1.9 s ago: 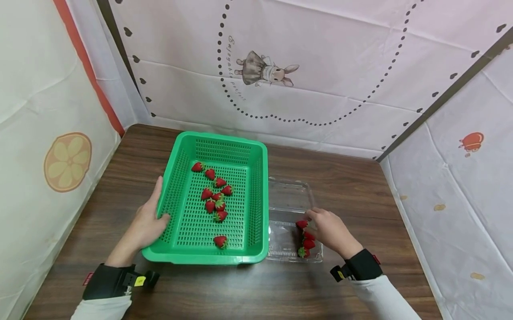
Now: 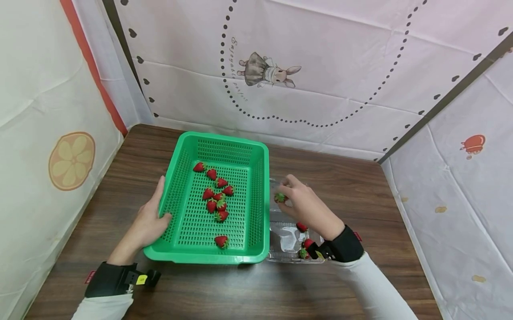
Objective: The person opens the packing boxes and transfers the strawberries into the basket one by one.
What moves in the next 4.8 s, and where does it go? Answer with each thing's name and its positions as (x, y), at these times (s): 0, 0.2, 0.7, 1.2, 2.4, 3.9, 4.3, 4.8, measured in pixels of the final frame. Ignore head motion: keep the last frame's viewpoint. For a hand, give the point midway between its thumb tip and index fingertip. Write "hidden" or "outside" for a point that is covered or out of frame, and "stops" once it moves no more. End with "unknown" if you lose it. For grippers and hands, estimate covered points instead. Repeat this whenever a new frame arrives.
red strawberry: (281, 197) (263, 192) (231, 185) (218, 184) stops
right hand: (266, 201) (249, 195) (217, 187) (211, 189) (230, 179) (289, 227) (289, 229) (288, 237)

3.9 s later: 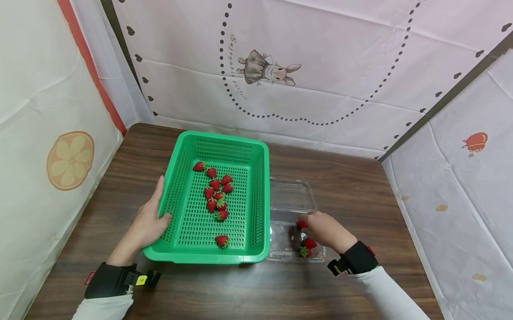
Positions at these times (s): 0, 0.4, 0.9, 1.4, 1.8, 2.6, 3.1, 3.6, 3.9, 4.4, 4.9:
red strawberry: (302, 224) (301, 225) (299, 233) (296, 236) (293, 227) (258, 189) hidden hidden hidden (205, 220) (205, 220)
right hand: (289, 227) (290, 228) (289, 236) (283, 240) (278, 231) (244, 195) (208, 208) (192, 223) (193, 221) (192, 217) (202, 216)

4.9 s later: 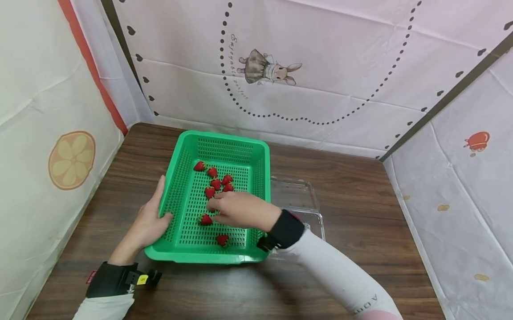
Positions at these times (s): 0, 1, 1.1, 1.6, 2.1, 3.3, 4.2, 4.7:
red strawberry: (311, 242) (311, 242) (311, 242) (309, 243) (307, 241) (276, 204) (220, 198) hidden
right hand: (202, 216) (290, 230) (292, 234) (297, 240) (297, 240) (260, 209) (208, 202) (200, 205)

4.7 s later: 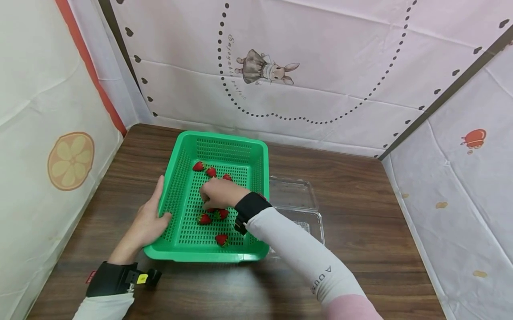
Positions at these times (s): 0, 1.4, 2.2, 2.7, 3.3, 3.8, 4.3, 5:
red strawberry: (305, 250) (305, 250) (305, 250) (305, 249) (302, 246) (299, 235) (300, 209) (240, 201)
right hand: (198, 204) (223, 203) (287, 233) (294, 249) (293, 248) (287, 235) (288, 214) (230, 204)

